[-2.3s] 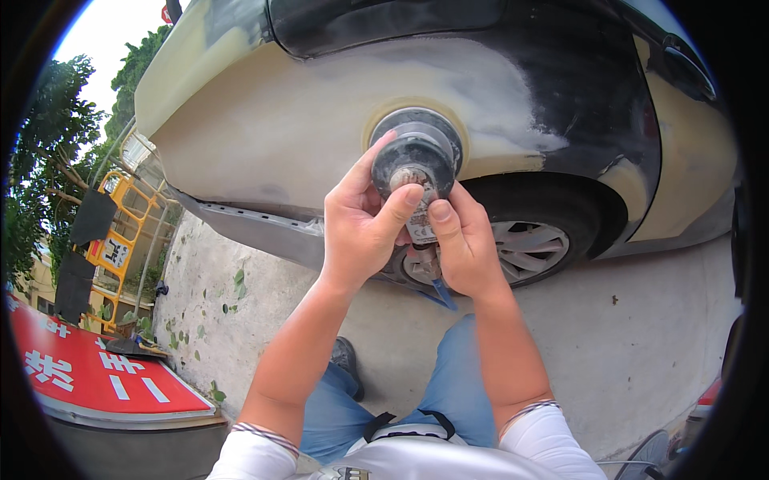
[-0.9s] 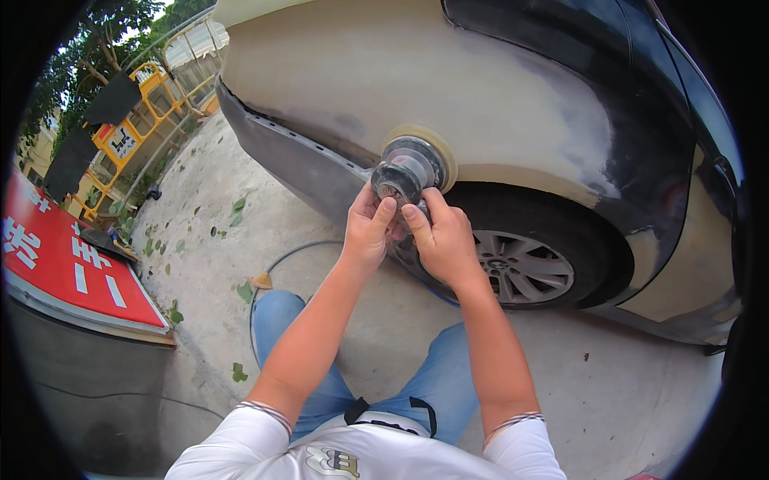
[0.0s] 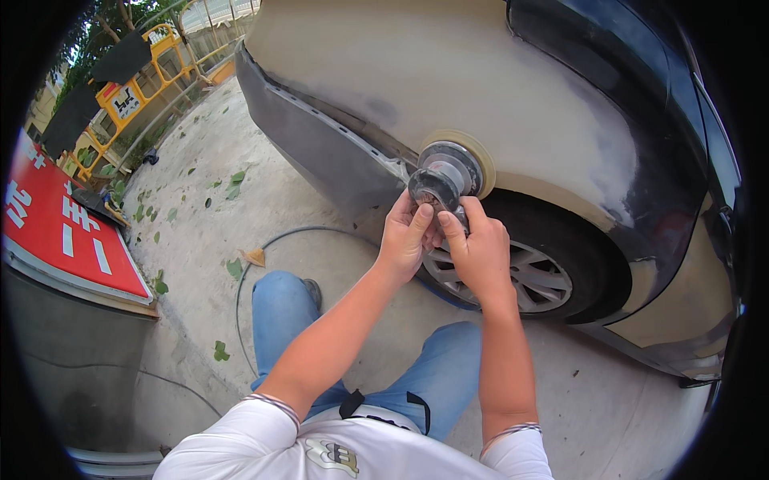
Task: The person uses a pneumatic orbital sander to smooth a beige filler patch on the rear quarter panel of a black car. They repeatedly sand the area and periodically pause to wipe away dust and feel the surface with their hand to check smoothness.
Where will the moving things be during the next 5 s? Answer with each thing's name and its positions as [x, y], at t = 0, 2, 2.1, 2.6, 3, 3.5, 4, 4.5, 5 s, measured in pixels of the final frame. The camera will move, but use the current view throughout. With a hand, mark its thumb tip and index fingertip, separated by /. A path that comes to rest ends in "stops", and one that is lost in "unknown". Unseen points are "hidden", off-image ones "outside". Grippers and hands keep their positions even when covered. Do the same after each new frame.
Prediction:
pneumatic orbital sander with air hose: [447, 175] [504, 220] [519, 210] [471, 198] [466, 194] [490, 193] [469, 193] [448, 187] [546, 200]
left hand: [433, 198]/[436, 184] [488, 268]/[488, 205] [503, 254]/[503, 194] [460, 236]/[461, 184] [452, 237]/[455, 183] [479, 239]/[483, 180] [458, 236]/[457, 181] [434, 227]/[432, 174] [521, 247]/[536, 186]
right hand: [445, 212]/[461, 210] [504, 269]/[497, 236] [514, 258]/[512, 229] [463, 236]/[472, 218] [455, 237]/[464, 217] [488, 242]/[486, 218] [463, 235]/[467, 218] [435, 227]/[447, 208] [545, 251]/[520, 217]

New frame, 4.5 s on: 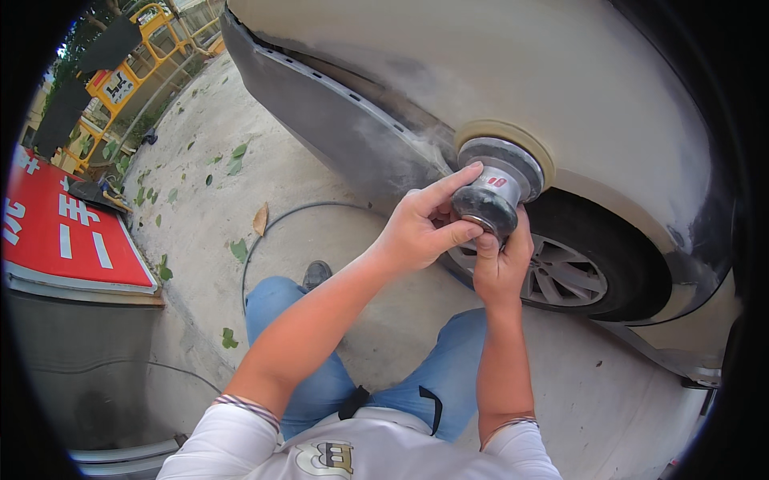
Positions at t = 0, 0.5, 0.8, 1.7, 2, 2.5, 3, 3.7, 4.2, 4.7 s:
pneumatic orbital sander with air hose: [496, 181] [614, 214] [493, 182] [594, 211] [656, 253] [595, 209] [559, 182] [644, 234] [508, 182] [622, 238]
left hand: [477, 232]/[476, 161] [581, 269]/[608, 197] [485, 230]/[481, 159] [570, 263]/[585, 191] [625, 296]/[655, 243] [571, 259]/[577, 187] [551, 235]/[545, 158] [619, 280]/[633, 214] [501, 231]/[493, 156] [597, 285]/[622, 229]
right hand: [481, 237]/[490, 205] [608, 280]/[576, 224] [481, 237]/[497, 209] [588, 274]/[565, 236] [643, 308]/[623, 261] [579, 270]/[568, 232] [545, 249]/[543, 218] [634, 295]/[608, 249] [494, 240]/[505, 215] [611, 297]/[590, 250]

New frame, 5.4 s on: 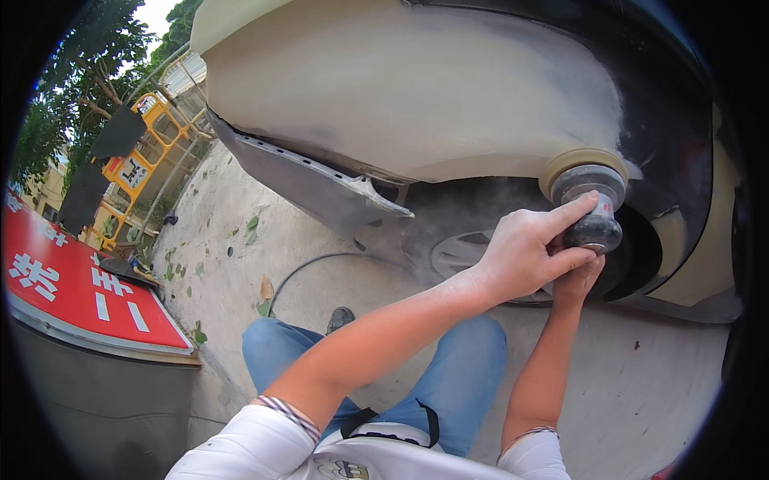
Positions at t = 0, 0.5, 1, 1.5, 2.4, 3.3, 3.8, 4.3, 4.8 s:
pneumatic orbital sander with air hose: [588, 199] [453, 182] [526, 179] [444, 183] [427, 194] [622, 177] [453, 175] [429, 174] [620, 178]
left hand: [570, 257]/[579, 190] [448, 233]/[429, 172] [522, 238]/[518, 170] [439, 230]/[422, 173] [423, 237]/[407, 187] [635, 233]/[614, 168] [451, 208]/[434, 164] [414, 202]/[417, 175] [628, 230]/[617, 167]
right hand: [591, 264]/[560, 221] [446, 240]/[456, 217] [537, 243]/[517, 215] [440, 236]/[452, 220] [418, 242]/[431, 222] [649, 235]/[624, 190] [458, 212]/[452, 204] [423, 211]/[435, 212] [643, 237]/[616, 189]

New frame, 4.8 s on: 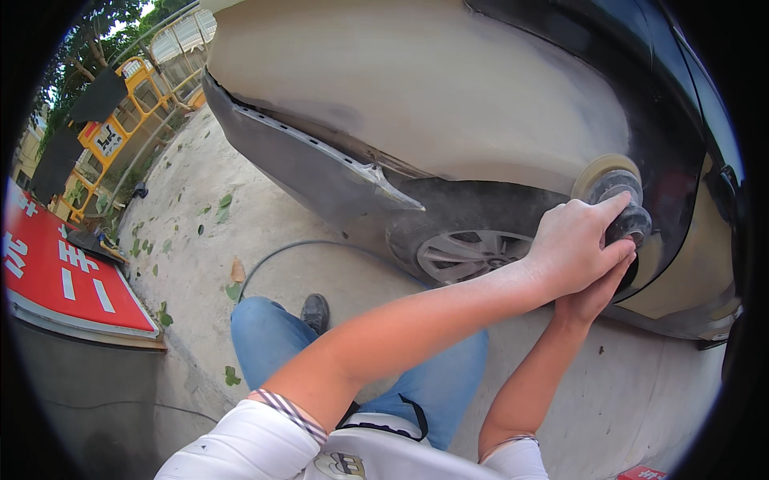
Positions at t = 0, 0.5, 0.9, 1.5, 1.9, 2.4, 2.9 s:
pneumatic orbital sander with air hose: [616, 200] [400, 182] [494, 245] [477, 247] [472, 200] [559, 216] [464, 198]
left hand: [622, 245]/[617, 191] [394, 211]/[384, 175] [467, 302]/[470, 240] [439, 308]/[435, 296] [403, 261]/[407, 240] [371, 279]/[381, 242] [320, 299]/[323, 270]
right hand: [629, 251]/[608, 208] [399, 218]/[402, 224] [460, 295]/[478, 264] [474, 289]/[522, 265] [492, 207]/[474, 191] [574, 228]/[561, 203] [488, 204]/[472, 190]

